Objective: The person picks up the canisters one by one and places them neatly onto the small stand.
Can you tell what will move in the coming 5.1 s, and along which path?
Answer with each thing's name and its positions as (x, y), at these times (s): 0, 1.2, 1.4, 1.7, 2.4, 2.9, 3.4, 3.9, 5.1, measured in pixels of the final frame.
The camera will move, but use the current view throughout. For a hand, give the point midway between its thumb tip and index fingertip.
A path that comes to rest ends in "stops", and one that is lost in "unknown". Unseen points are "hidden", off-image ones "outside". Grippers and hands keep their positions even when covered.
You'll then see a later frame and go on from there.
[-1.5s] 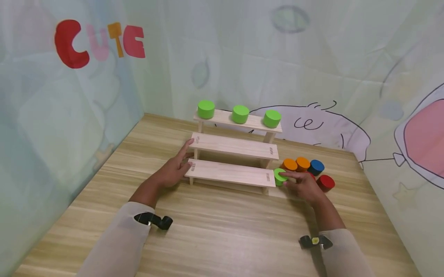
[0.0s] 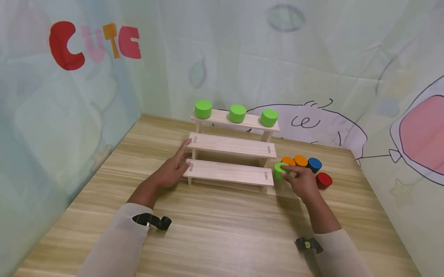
green round canister: (280, 171) (286, 157) (283, 156) (274, 155) (239, 134) (219, 131) (207, 135) (201, 136) (200, 136)
right hand: (272, 169) (279, 156) (276, 156) (268, 158) (231, 136) (211, 133) (199, 136) (194, 137) (203, 142)

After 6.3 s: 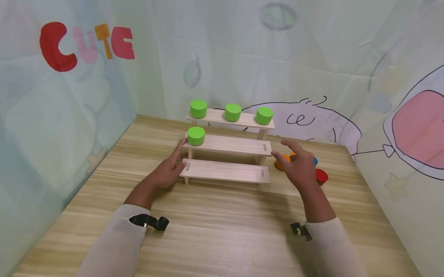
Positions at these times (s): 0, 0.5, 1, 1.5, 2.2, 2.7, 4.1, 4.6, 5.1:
red round canister: (299, 175) (299, 175) (299, 175) (299, 175) (300, 174) (300, 174) (304, 161) (297, 156) (286, 151)
right hand: (267, 147) (285, 154) (291, 163) (291, 169) (290, 174) (290, 174) (292, 161) (287, 159) (276, 153)

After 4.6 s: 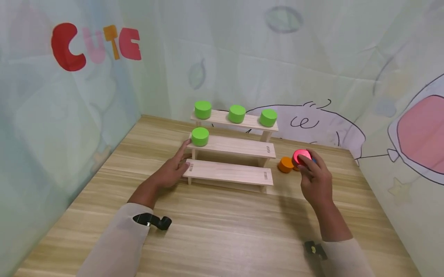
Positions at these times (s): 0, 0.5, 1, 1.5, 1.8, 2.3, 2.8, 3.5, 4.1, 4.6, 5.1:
red round canister: (301, 158) (290, 153) (279, 138) (260, 133) (249, 136) (239, 140) (235, 142) stops
right hand: (290, 161) (280, 155) (272, 138) (252, 133) (241, 135) (230, 139) (225, 142) (228, 141) (239, 143) (253, 149) (271, 154)

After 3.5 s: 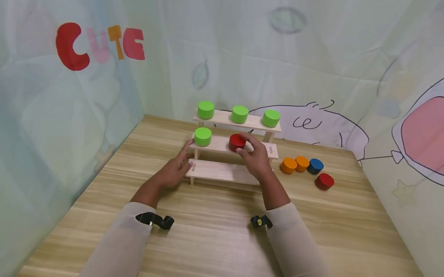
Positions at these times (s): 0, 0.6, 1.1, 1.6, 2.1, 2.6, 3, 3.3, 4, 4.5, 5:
right hand: (230, 141) (242, 144) (256, 149) (273, 154) (290, 159) (307, 164) (314, 167) (317, 170) (315, 175) stops

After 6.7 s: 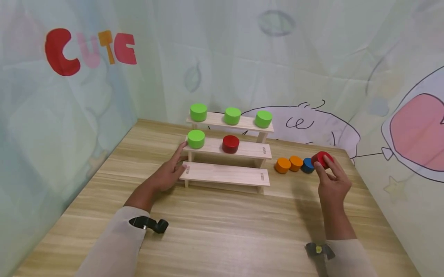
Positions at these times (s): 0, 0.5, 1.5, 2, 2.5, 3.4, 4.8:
red round canister: (321, 160) (309, 151) (273, 139) (265, 142) (262, 146) stops
right hand: (311, 158) (299, 149) (264, 138) (254, 141) (252, 144) (250, 144) (273, 148)

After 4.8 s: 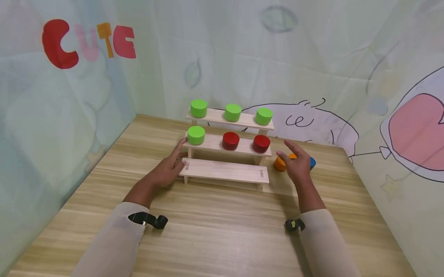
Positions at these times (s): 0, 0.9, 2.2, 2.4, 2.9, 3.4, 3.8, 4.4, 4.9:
orange round canister: (280, 163) (280, 163) (280, 161) (280, 160) (281, 155) (284, 148) (287, 145) (282, 132) (259, 131)
right hand: (273, 145) (271, 157) (272, 161) (272, 159) (272, 152) (275, 146) (278, 142) (274, 131) (253, 130)

